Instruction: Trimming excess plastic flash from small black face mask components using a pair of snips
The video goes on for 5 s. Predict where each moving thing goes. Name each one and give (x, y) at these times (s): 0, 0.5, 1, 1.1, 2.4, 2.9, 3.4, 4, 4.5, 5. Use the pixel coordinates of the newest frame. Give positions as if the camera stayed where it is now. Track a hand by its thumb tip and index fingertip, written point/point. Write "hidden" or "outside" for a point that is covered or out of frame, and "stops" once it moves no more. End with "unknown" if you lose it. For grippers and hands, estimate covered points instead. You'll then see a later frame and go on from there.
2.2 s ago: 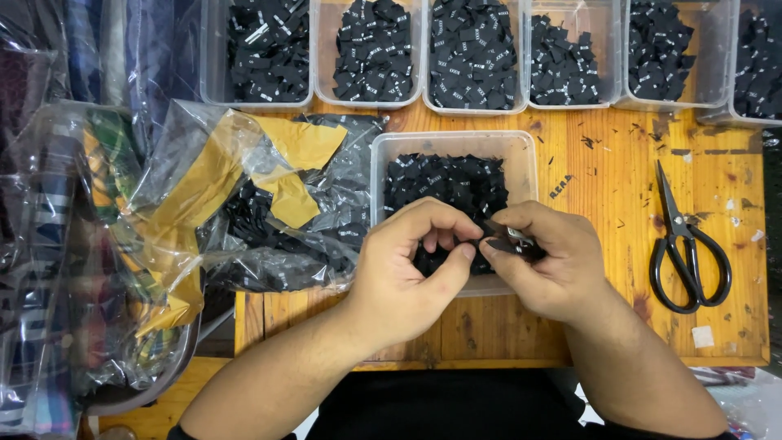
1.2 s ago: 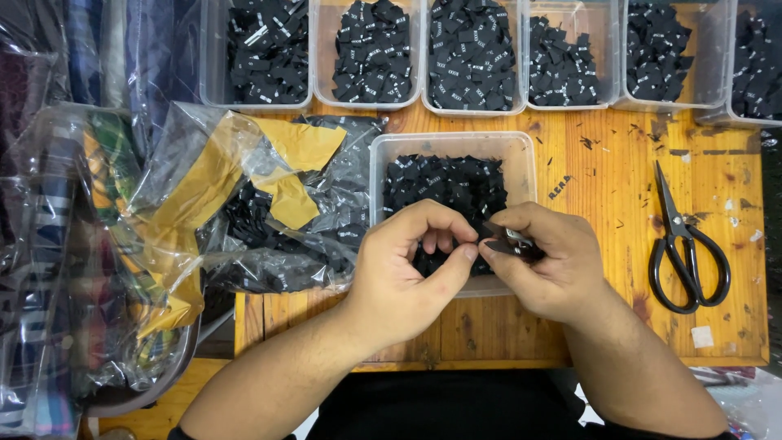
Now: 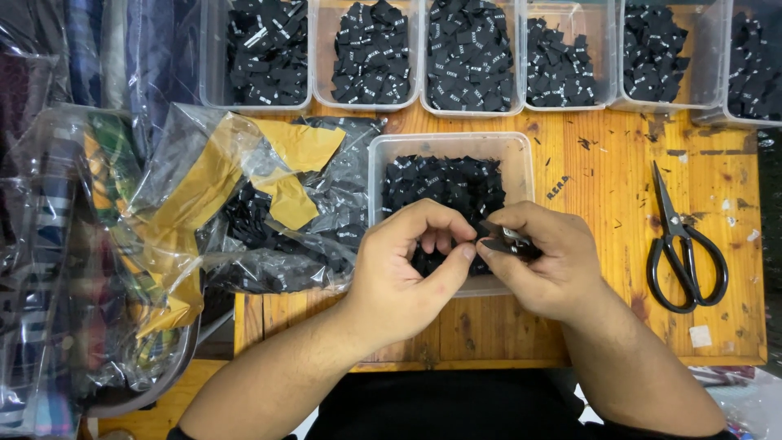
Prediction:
small black thread snips: (508, 241) (508, 242) (509, 242) (509, 242) (509, 243) (509, 244) (509, 245) (549, 225) (542, 238) (602, 171)
small black label tab: (474, 242) (473, 243) (473, 243) (473, 243) (475, 244) (475, 243) (476, 237) (475, 229) (484, 242) (534, 199)
left hand: (467, 248)/(469, 241) (466, 249)/(466, 246) (466, 249)/(468, 243) (467, 249)/(468, 245) (466, 248)/(470, 246) (466, 249)/(468, 243) (468, 246)/(466, 231) (464, 240)/(455, 227) (471, 250)/(465, 242) (391, 191)/(389, 195)
right hand: (485, 245)/(486, 237) (483, 246)/(484, 238) (485, 247)/(486, 238) (485, 247)/(484, 238) (483, 248)/(485, 241) (483, 248)/(485, 241) (483, 248)/(483, 240) (515, 225)/(506, 218) (496, 237)/(494, 234) (563, 179)/(568, 200)

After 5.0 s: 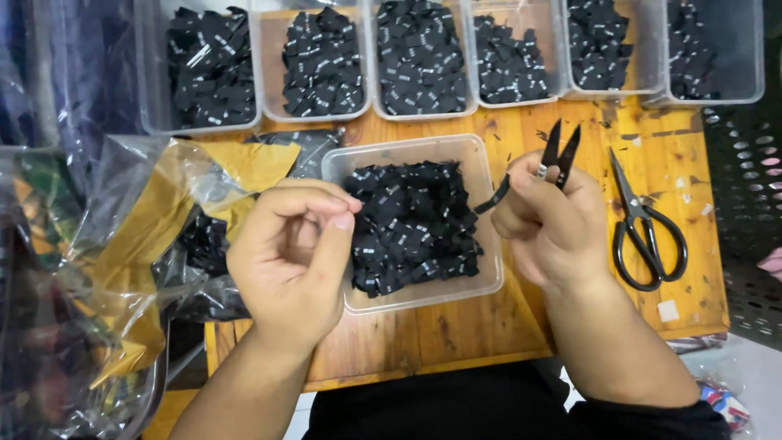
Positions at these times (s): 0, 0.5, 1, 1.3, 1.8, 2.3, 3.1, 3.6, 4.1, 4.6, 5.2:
small black thread snips: (553, 165) (663, 106) (757, 109) (735, 116) (584, 138) (560, 158) (493, 228) (503, 223) (534, 148) (507, 107) (506, 142)
small black label tab: (492, 198) (590, 97) hidden hidden hidden hidden hidden hidden hidden hidden hidden
small black label tab: hidden hidden hidden hidden hidden hidden (425, 238) (449, 245) (477, 160) (459, 116) (450, 131)
small black label tab: hidden hidden hidden hidden hidden hidden hidden hidden (426, 242) (416, 230) (388, 211)
left hand: (342, 207)/(340, 213) (340, 196)/(336, 206) (325, 190)/(320, 199) (328, 213)/(336, 222) (361, 220)/(384, 210) (359, 205)/(372, 209) (424, 247)/(422, 250) (436, 258)/(437, 255) (415, 249)/(416, 256) (407, 237)/(407, 246) (381, 219)/(382, 235)
right hand: (518, 176)/(524, 196) (616, 101)/(611, 114) (732, 85)/(727, 93) (710, 95)/(730, 74) (559, 128)/(534, 113) (536, 145)/(515, 126) (452, 244)/(442, 213) (463, 221)/(463, 230) (495, 143)/(491, 150) (482, 109)/(483, 83) (481, 145)/(471, 137)

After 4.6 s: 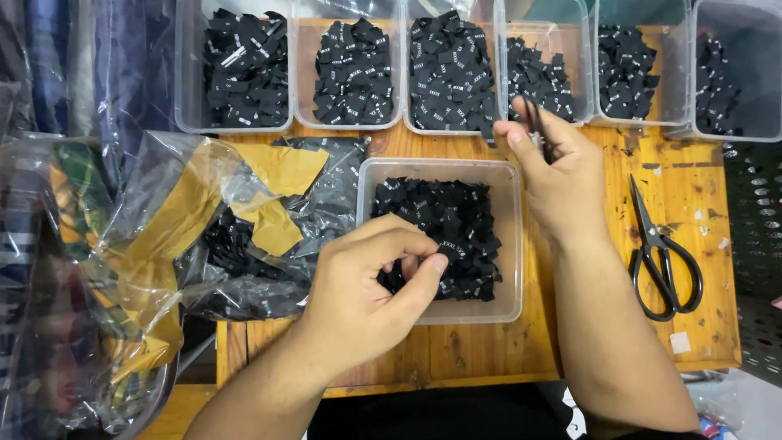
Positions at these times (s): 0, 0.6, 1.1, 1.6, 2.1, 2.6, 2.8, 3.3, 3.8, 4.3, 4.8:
small black thread snips: (538, 132) (532, 165) (507, 157) (557, 123) (529, 169) (486, 209) (507, 182) (557, 119) (485, 211) (494, 205) (482, 214)
small black label tab: (489, 137) (476, 150) (491, 136) (509, 118) hidden hidden hidden hidden hidden hidden hidden
small black label tab: (448, 249) (424, 229) (419, 223) (408, 220) (408, 217) (432, 226) (452, 192) hidden hidden hidden hidden
left hand: (439, 256)/(438, 264) (417, 237)/(416, 252) (413, 235)/(410, 256) (399, 231)/(396, 249) (400, 227)/(401, 238) (428, 238)/(425, 241) (425, 236)/(424, 242) (421, 233)/(420, 237) (419, 233)/(412, 229) (422, 234)/(417, 227) (426, 239)/(418, 206)
right hand: (513, 132)/(515, 107) (506, 166)/(497, 157) (486, 168)/(481, 161) (519, 123)/(517, 115) (486, 171)/(475, 159) (443, 215)/(445, 216) (466, 182)/(462, 184) (523, 113)/(521, 85) (455, 222)/(444, 194) (445, 226)/(442, 189) (439, 235)/(438, 193)

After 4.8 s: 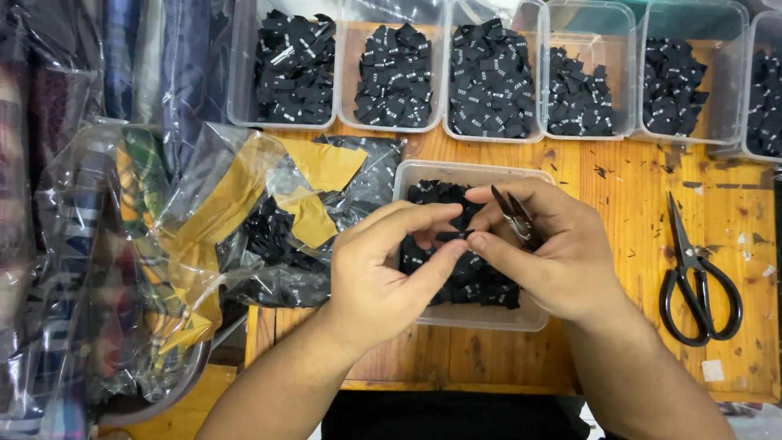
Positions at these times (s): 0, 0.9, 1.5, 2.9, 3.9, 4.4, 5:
small black thread snips: (518, 221) (506, 225) (473, 240) (473, 255) (476, 238) stops
small black label tab: (455, 236) (438, 223) (438, 231) (443, 247) (445, 233) stops
left hand: (461, 242)/(457, 209) (431, 227)/(432, 219) (429, 234)/(432, 229) (438, 241)/(440, 248) (437, 238)/(439, 231) (441, 241)/(444, 231) (443, 243)/(445, 234)
right hand: (472, 239)/(475, 198) (505, 239)/(468, 212) (461, 260)/(450, 235) (458, 269)/(454, 255) (462, 252)/(450, 233) stops

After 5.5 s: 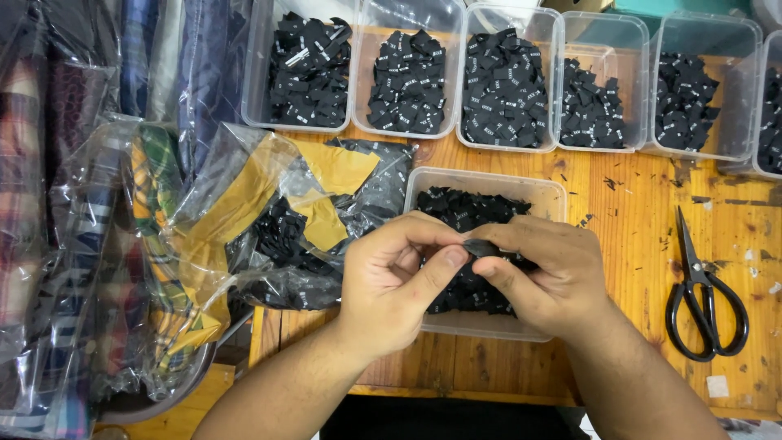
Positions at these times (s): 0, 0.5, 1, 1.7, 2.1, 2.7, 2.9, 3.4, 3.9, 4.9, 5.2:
small black thread snips: (492, 251) (584, 159) (543, 237) (531, 245) (535, 248) (533, 250) (531, 247) (480, 249) stops
small black label tab: (466, 244) (470, 249) (492, 213) (477, 258) (480, 257) (483, 261) (476, 252) (453, 235) (455, 240) stops
left hand: (460, 251)/(461, 242) (451, 244)/(464, 242) (461, 281)/(490, 225) (467, 257)/(463, 247) (471, 261)/(467, 250) (475, 262)/(472, 262) (464, 256)/(466, 247) (438, 239)/(443, 230) (444, 245)/(447, 234) stops
right hand: (478, 265)/(465, 244) (580, 175)/(569, 142) (504, 244)/(504, 232) (495, 256)/(494, 254) (492, 257)/(496, 259) (495, 257)/(502, 266) (498, 254)/(492, 250) (487, 268)/(471, 257) (472, 273)/(468, 254) stops

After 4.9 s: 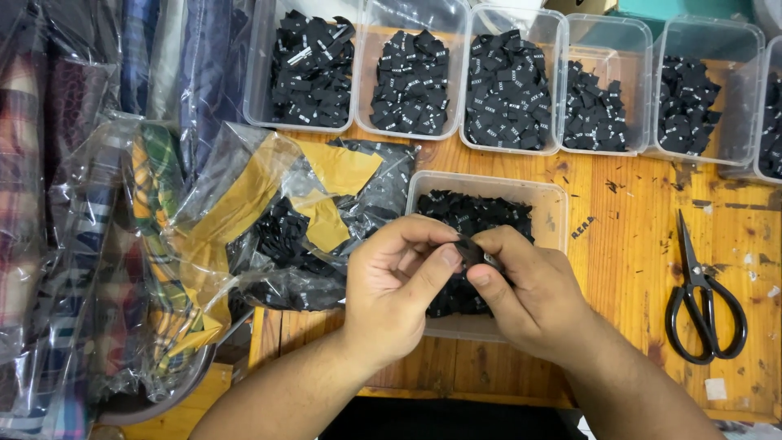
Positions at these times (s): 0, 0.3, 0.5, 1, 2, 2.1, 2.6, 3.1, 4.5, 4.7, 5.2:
small black thread snips: (481, 257) (482, 257) (481, 256) (481, 255) (545, 196) (533, 208) (488, 259) (488, 260) (530, 254) (550, 231) (636, 144)
small black label tab: (461, 244) (461, 245) (459, 243) (461, 244) (465, 242) (465, 241) (463, 246) (462, 247) (480, 251) (506, 239) hidden
left hand: (451, 251)/(452, 238) (452, 250)/(453, 240) (453, 250)/(454, 239) (453, 249)/(454, 240) (457, 248)/(458, 240) (456, 248)/(459, 240) (457, 254)/(458, 247) (456, 255)/(457, 247) (473, 261)/(480, 240) (459, 263)/(467, 228) (380, 212)/(378, 207)
right hand: (476, 273)/(471, 261) (476, 272)/(470, 260) (476, 271)/(471, 260) (477, 267)/(471, 258) (547, 216)/(522, 226) (534, 230)/(510, 235) (482, 274)/(475, 261) (481, 274)/(478, 260) (492, 256)/(494, 255) (509, 239)/(512, 247) (591, 140)/(596, 149)

